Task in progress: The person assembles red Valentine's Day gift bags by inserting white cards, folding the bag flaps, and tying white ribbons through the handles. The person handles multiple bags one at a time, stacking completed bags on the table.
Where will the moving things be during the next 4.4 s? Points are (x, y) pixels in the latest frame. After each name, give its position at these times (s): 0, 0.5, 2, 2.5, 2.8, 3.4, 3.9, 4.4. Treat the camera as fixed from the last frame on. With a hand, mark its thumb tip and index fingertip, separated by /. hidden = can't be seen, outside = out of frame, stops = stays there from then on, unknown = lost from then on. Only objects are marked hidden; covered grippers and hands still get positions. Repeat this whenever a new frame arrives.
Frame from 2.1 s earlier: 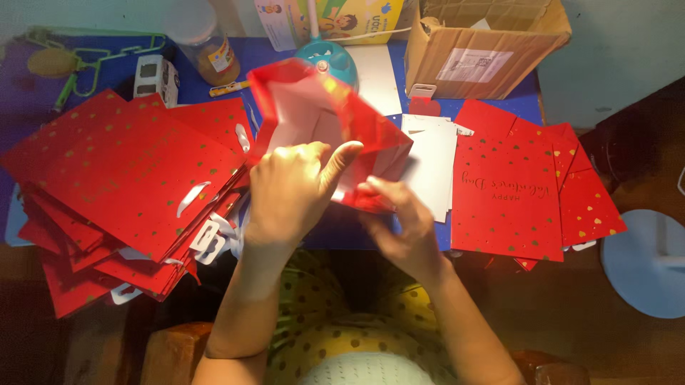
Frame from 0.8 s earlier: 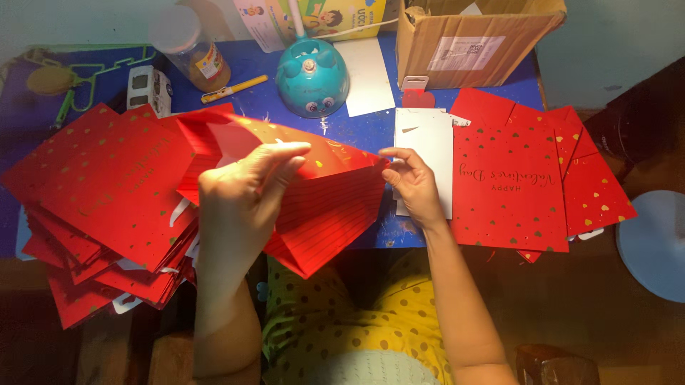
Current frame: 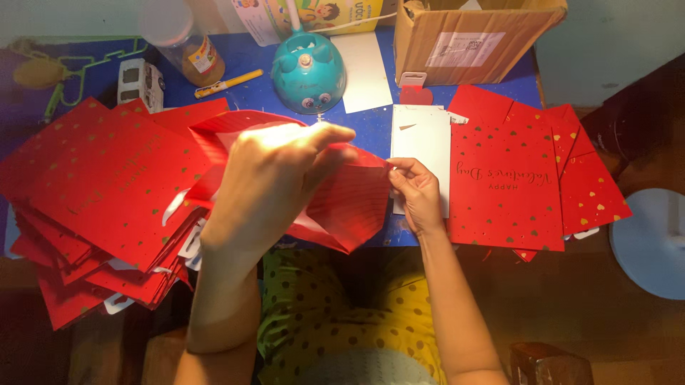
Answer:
red Valentine's gift bag: (305, 182) (320, 173) (330, 149) (317, 170) (309, 176) (309, 176) (301, 172) (289, 177)
white ribbon: hidden hidden hidden hidden (219, 227) (419, 167) (406, 212) (403, 218)
left hand: (350, 154)/(349, 131) (335, 153)/(332, 152) (310, 203)/(304, 181) (249, 215)/(245, 179) (280, 189)/(273, 170) (265, 184)/(265, 175) (341, 226)/(348, 199) (344, 181)/(334, 172)
right hand: (388, 167)/(384, 157) (391, 162)/(387, 157) (337, 203)/(347, 170) (313, 234)/(319, 202) (300, 208)/(298, 196) (480, 141)/(470, 140) (368, 144)/(371, 144) (346, 204)/(345, 198)

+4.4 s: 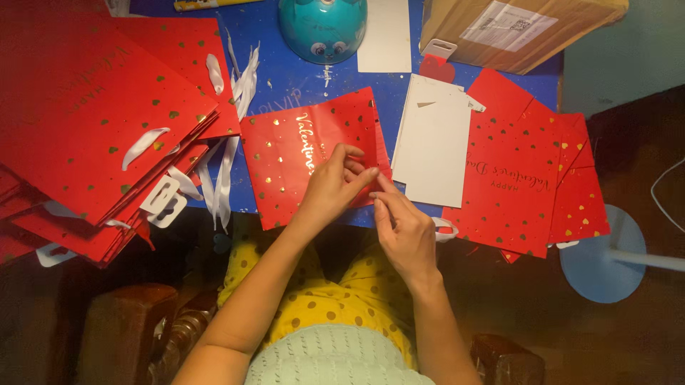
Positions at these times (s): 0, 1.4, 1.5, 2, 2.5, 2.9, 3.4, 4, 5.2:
white ribbon: (443, 227) (415, 207) (415, 209) (353, 173) (338, 156) (334, 155) (342, 148) (359, 160) (348, 157)
left hand: (374, 170)/(360, 155) (367, 191)/(367, 180) (366, 188)/(363, 185) (317, 153)/(320, 154) (294, 136)/(299, 134) (291, 135)/(296, 136) (310, 119)/(313, 123) (364, 131)/(365, 127) (355, 121)/(364, 115)
right hand: (378, 199)/(376, 191) (378, 189)/(379, 181) (380, 188)/(383, 176) (376, 189)/(372, 172) (375, 181)/(375, 159) (375, 182)/(366, 167) (376, 178)/(368, 171) (393, 130)/(392, 116) (383, 138)/(379, 133)

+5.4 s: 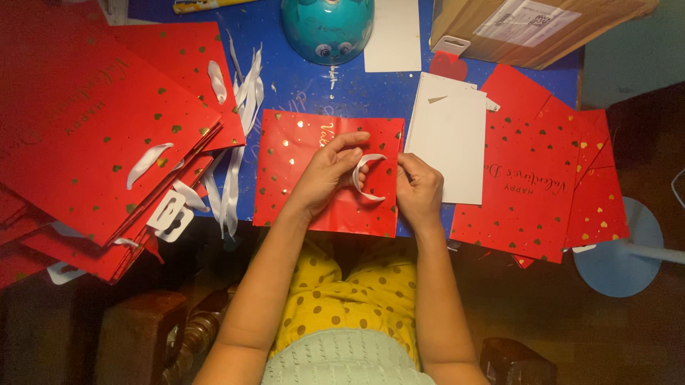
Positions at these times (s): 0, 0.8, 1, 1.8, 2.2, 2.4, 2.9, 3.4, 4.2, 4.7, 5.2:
red Valentine's gift bag: (329, 173) (329, 176) (328, 176) (327, 178) (324, 182) (323, 180) (327, 179) (333, 183) (342, 188) (374, 158) (367, 169)
white ribbon: (358, 179) (372, 184) (380, 183) (385, 184) (378, 184) (373, 179) (380, 195) (391, 213) hidden hidden (391, 229)
left hand: (359, 148)/(369, 136) (369, 174)/(372, 142) (372, 178)/(375, 146) (399, 201)/(385, 160) (383, 195)/(374, 155) (375, 196)/(371, 155) (380, 205)/(388, 170) (365, 207)/(377, 176) (410, 237)/(395, 245) (374, 229)/(365, 227) (291, 146)/(265, 119)
right hand: (394, 160)/(389, 156) (414, 153)/(405, 152) (429, 146)/(420, 144) (417, 175)/(428, 148) (404, 175)/(413, 142) (390, 183)/(388, 153) (388, 198)/(387, 194) (388, 206)/(384, 178) (399, 207)/(399, 209) (383, 230)/(386, 230) (402, 252)/(394, 234)

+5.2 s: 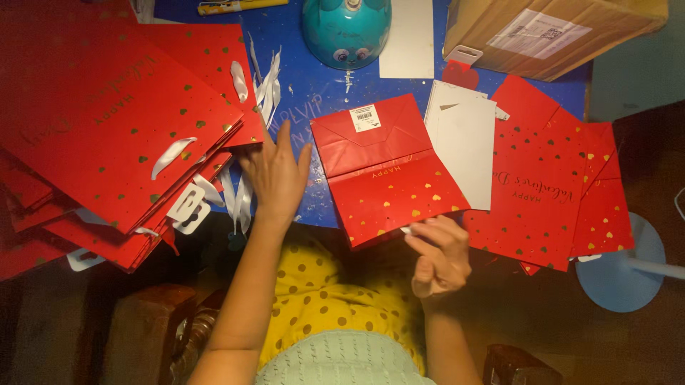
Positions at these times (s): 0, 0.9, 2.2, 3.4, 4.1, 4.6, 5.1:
red Valentine's gift bag: (387, 169) (385, 168) (359, 159) (365, 159) (364, 161) (362, 157) (363, 154)
white ribbon: hidden (424, 222) (405, 196) (378, 189) (383, 195) (385, 209) (386, 215)
left hand: (308, 146)/(284, 119) (398, 247)/(412, 224) (380, 214)/(379, 193) (344, 155)/(345, 155) (380, 149)/(388, 139) (406, 172)/(405, 171) (418, 170)/(411, 168)
right hand: (417, 251)/(408, 234) (451, 210)/(436, 206) (392, 209)/(397, 207) (387, 217)/(391, 197) (387, 227)/(391, 208) (423, 194)/(434, 169) (423, 183)/(420, 169)

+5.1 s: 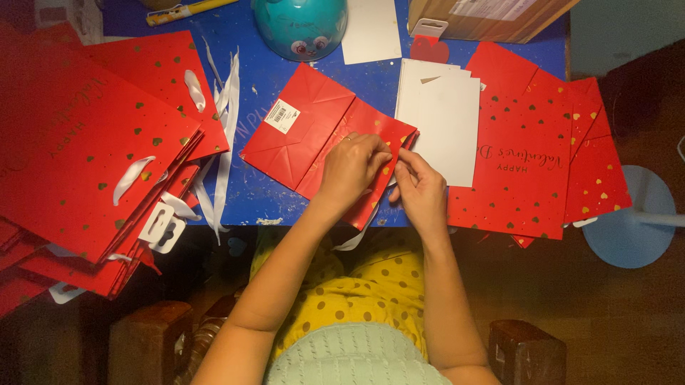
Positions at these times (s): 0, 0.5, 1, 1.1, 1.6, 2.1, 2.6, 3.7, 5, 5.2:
red Valentine's gift bag: (329, 144) (329, 152) (332, 158) (332, 159) (332, 158) (320, 158) (319, 163) stops
white ribbon: (364, 203) (367, 176) (380, 177) (381, 178) (389, 175) (380, 184) (363, 160) (362, 190) (378, 160) (373, 151)
left hand: (389, 153)/(381, 152) (378, 145)/(382, 142) (379, 160)/(385, 155) (379, 161)/(386, 157) (396, 193)/(386, 156) (374, 188)/(381, 157) (370, 193)/(381, 156) (370, 201)/(365, 161) (354, 192)/(344, 152) (356, 189)/(350, 147)
right hand: (397, 165)/(393, 152) (398, 163)/(395, 162) (423, 155)/(420, 156) (428, 154)/(424, 155) (442, 151)/(440, 151) (382, 182)/(376, 178) (372, 178)/(365, 175) (380, 204)/(389, 154) (391, 195)/(376, 181) (415, 186)/(416, 152)

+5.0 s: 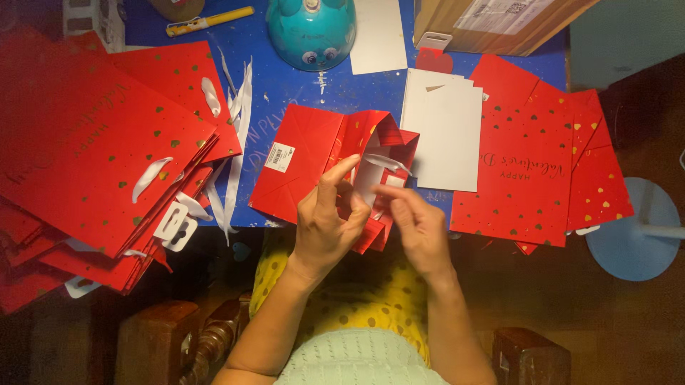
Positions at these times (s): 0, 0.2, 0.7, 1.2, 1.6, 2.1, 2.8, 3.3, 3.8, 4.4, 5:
red Valentine's gift bag: (332, 174) (330, 170) (374, 152) (180, 83) (78, 159) stops
red Valentine's gift bag: (516, 175) (516, 175) (516, 175) (516, 175) (516, 175) (516, 175) (516, 175) (516, 175) (525, 169) (548, 162) (372, 154)
white ribbon: (383, 164) (378, 155) (431, 175) (248, 134) (96, 191) stops
left hand: (359, 195)/(351, 155) (361, 192)/(356, 151) (372, 209)/(376, 181) (246, 218)/(232, 196) (146, 211)/(122, 193) (228, 183)/(206, 150) (390, 203)/(376, 156) (458, 211)/(476, 186) (492, 239)/(498, 207) (479, 199)/(487, 197) (387, 232)/(401, 227)
right hand: (394, 199)/(380, 186) (418, 190)/(419, 159) (437, 182)/(432, 175) (261, 147)/(255, 126) (145, 172)/(131, 184) (248, 163)/(240, 158) (408, 168)/(400, 158) (502, 188)/(505, 174) (564, 224)/(595, 208) (542, 222)/(589, 208) (412, 169)/(420, 140)

